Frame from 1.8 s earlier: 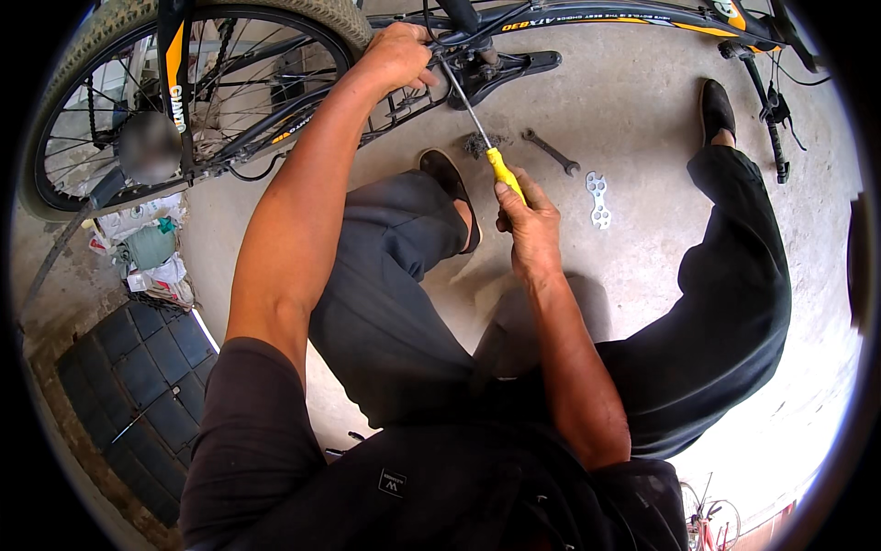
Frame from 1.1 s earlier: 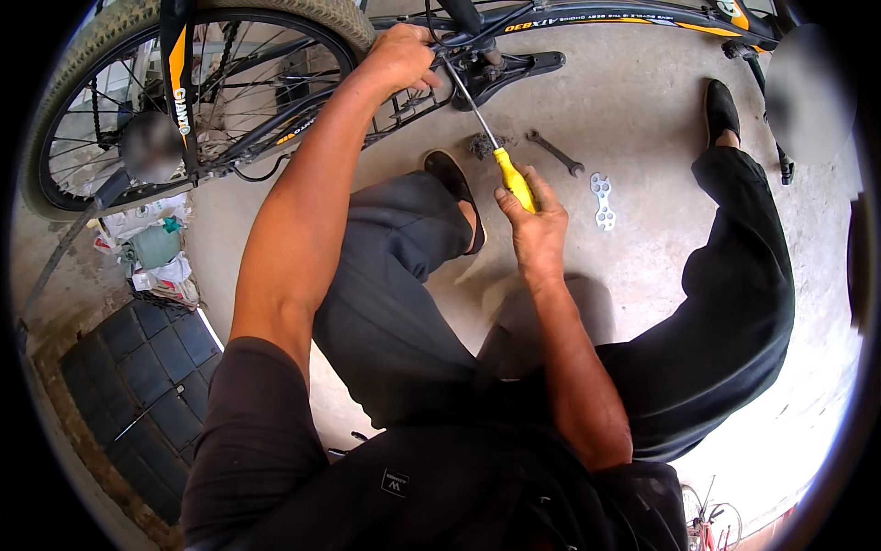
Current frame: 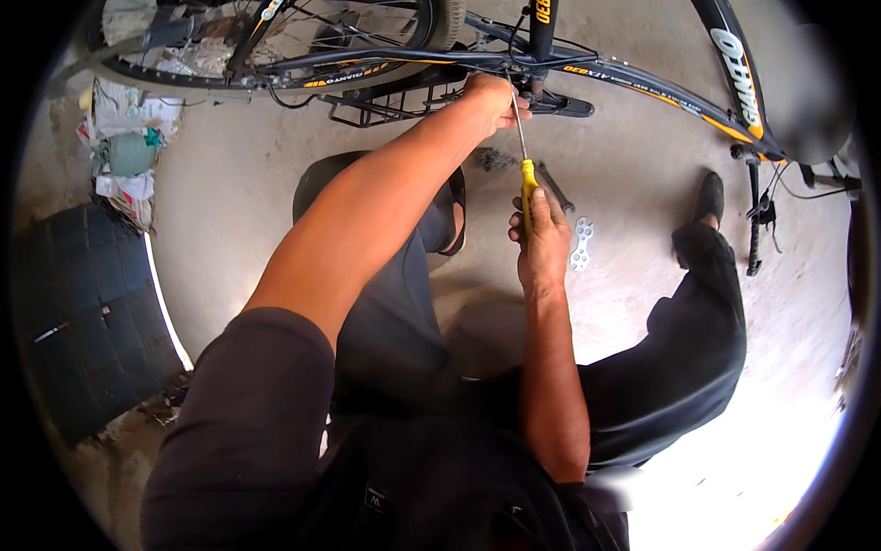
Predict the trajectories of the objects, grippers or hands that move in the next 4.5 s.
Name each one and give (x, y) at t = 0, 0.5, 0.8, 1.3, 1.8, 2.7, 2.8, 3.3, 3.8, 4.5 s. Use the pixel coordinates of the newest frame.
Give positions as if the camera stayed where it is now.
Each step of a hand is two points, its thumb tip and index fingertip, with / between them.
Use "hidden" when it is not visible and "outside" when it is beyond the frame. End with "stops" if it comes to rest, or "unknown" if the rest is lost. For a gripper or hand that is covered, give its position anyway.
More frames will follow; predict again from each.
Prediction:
left hand: (509, 85)/(515, 93) (517, 84)/(521, 88) (519, 78)/(522, 82) (520, 77)/(524, 82) (516, 77)/(520, 83) (509, 76)/(510, 82) (510, 76)/(509, 82) (497, 73)/(487, 58) (494, 67)/(479, 62) (490, 64)/(484, 55)
right hand: (532, 190)/(531, 184) (532, 205)/(540, 201) (531, 202)/(535, 199) (532, 202)/(522, 202) (528, 202)/(523, 201) (535, 197)/(521, 199) (539, 197)/(523, 199) (541, 202)/(526, 202) (540, 200)/(524, 201) (534, 198)/(522, 196)

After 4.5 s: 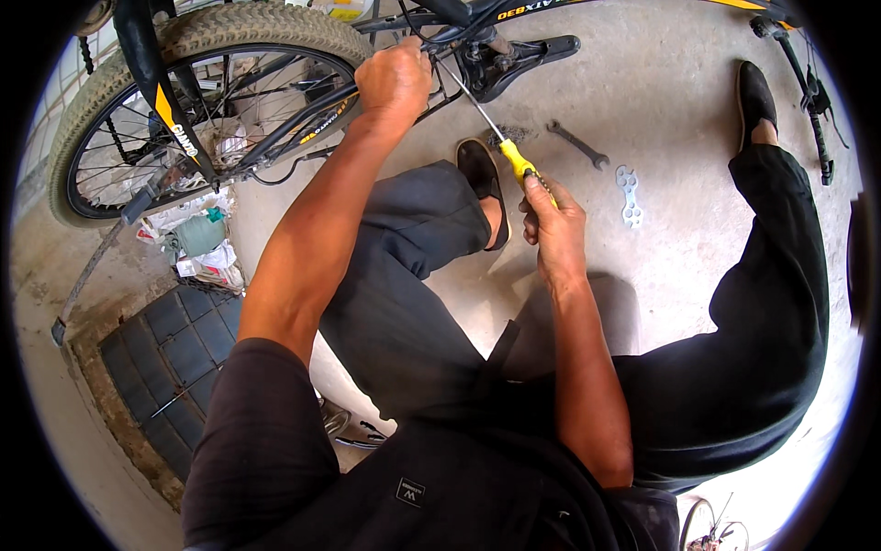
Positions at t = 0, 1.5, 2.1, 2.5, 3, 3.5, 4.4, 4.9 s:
yellow-handled screwdriver: (504, 142) (505, 143) (504, 142) (506, 143) (499, 138) (502, 92) (525, 129) (503, 142)
left hand: (427, 55)/(419, 48) (428, 56)/(418, 53) (429, 56)/(418, 53) (429, 61)/(417, 48) (459, 142)/(448, 130) (554, 134)/(539, 133) (595, 109)/(586, 119) (594, 112)/(587, 121)
right hand: (531, 179)/(527, 176) (531, 181)/(527, 177) (534, 176)/(523, 182) (526, 175)/(526, 182) (520, 161)/(517, 179) (538, 159)/(541, 145) (531, 149)/(533, 158) (527, 156)/(506, 163)

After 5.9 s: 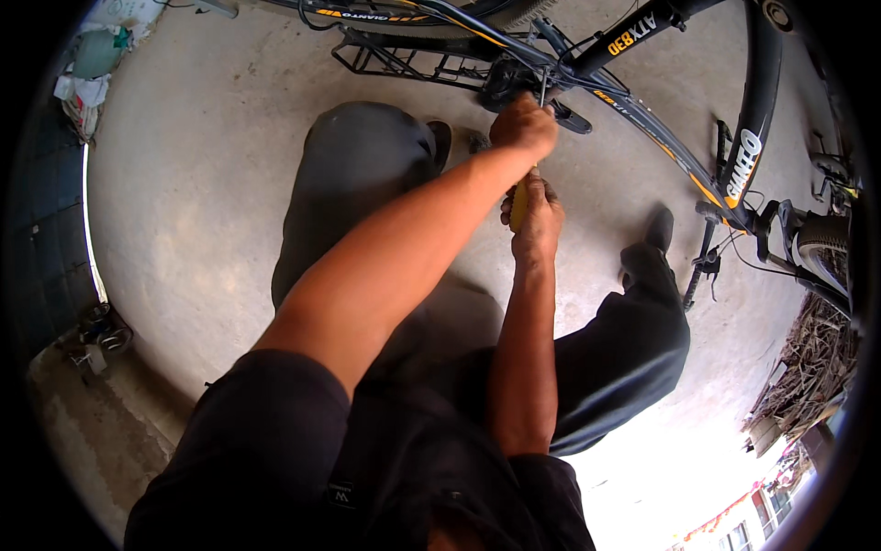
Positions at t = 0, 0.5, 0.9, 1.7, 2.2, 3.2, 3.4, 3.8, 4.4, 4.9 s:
yellow-handled screwdriver: (524, 183) (538, 173) (537, 176) (523, 211) (530, 162) (524, 160) (534, 162) (543, 164) (537, 164) (526, 190)
left hand: (550, 106)/(532, 115) (547, 120)/(553, 137) (548, 121)/(552, 138) (594, 138)/(581, 125) (615, 232)/(617, 222) (617, 227)/(616, 218) (622, 229)/(623, 219) (621, 238)/(622, 228) (620, 231)/(621, 221) (569, 143)/(549, 143)
right hand: (534, 169)/(521, 173) (515, 187)/(535, 194) (514, 184)/(527, 191) (540, 177)/(519, 179) (535, 169)/(517, 172) (526, 171)/(506, 175) (536, 176)/(513, 177) (543, 169)/(522, 173) (540, 174)/(521, 178) (543, 177)/(523, 187)

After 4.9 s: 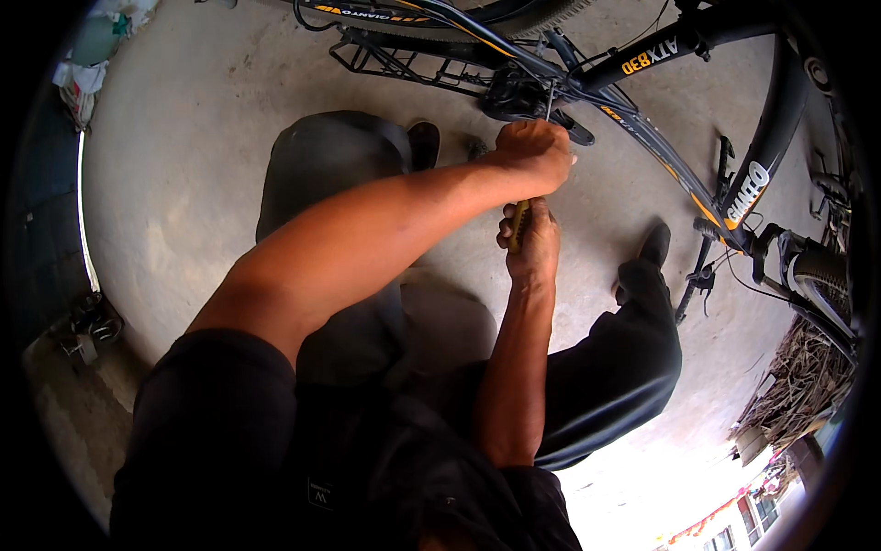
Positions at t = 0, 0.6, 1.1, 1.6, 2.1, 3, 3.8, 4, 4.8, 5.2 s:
yellow-handled screwdriver: (523, 204) (527, 179) stops
left hand: (570, 158)/(549, 156) (547, 133)/(532, 135) (549, 134)/(535, 135) unknown
right hand: (541, 191)/(520, 200) (541, 207)/(501, 199) (541, 206)/(508, 208) (534, 203)/(508, 208) (532, 201)/(508, 207) (540, 202)/(510, 205) (529, 201)/(524, 209) (530, 201)/(521, 204) (544, 206)/(511, 203) (551, 207)/(511, 194)

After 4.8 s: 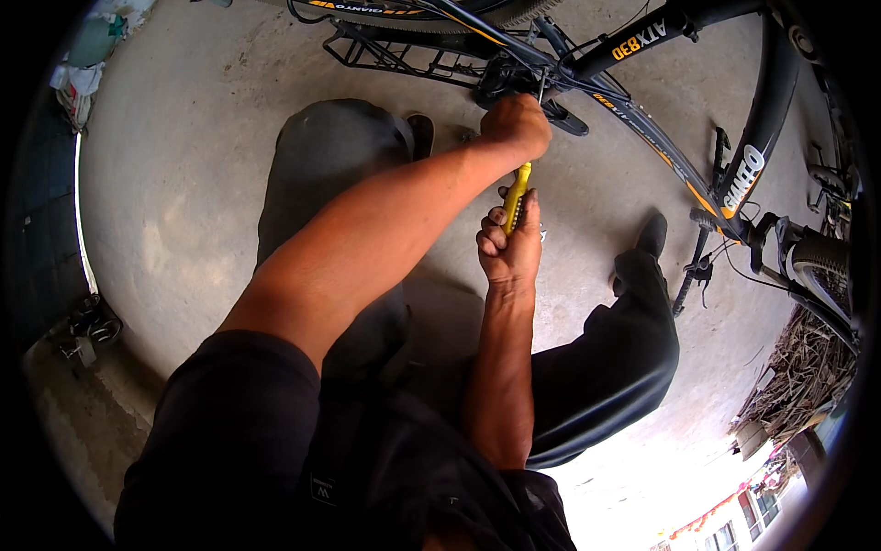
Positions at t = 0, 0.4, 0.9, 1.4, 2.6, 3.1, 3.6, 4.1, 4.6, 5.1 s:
right hand: (538, 194)/(505, 191) (545, 195)/(504, 182) (535, 190)/(504, 189) (529, 188)/(506, 198) (519, 185)/(505, 191) (519, 189)/(517, 190) (523, 189)/(507, 188) (520, 185)/(510, 193) (527, 185)/(507, 193) (539, 188)/(511, 184)

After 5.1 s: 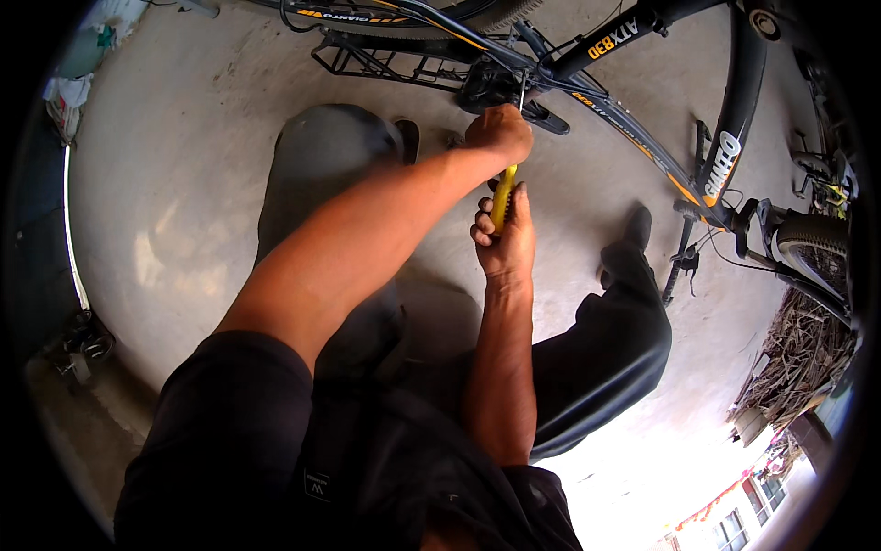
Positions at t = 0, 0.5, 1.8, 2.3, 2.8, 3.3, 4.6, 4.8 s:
yellow-handled screwdriver: (511, 171) (528, 122) (522, 159) (524, 178) (526, 199) (500, 216) (514, 171) (510, 171)
left hand: (527, 124)/(510, 130) (536, 161)/(530, 163) (508, 156)/(493, 159) (525, 139)/(507, 148) (531, 147)/(524, 146) (517, 137)/(514, 142) (526, 134)/(523, 145) (523, 131)/(519, 140)
right hand: (524, 185)/(497, 183) (529, 181)/(503, 186) (534, 169)/(505, 165) (540, 180)/(515, 188) (549, 192)/(515, 195) (512, 187)/(490, 186) (523, 179)/(497, 191) (522, 181)/(493, 181)

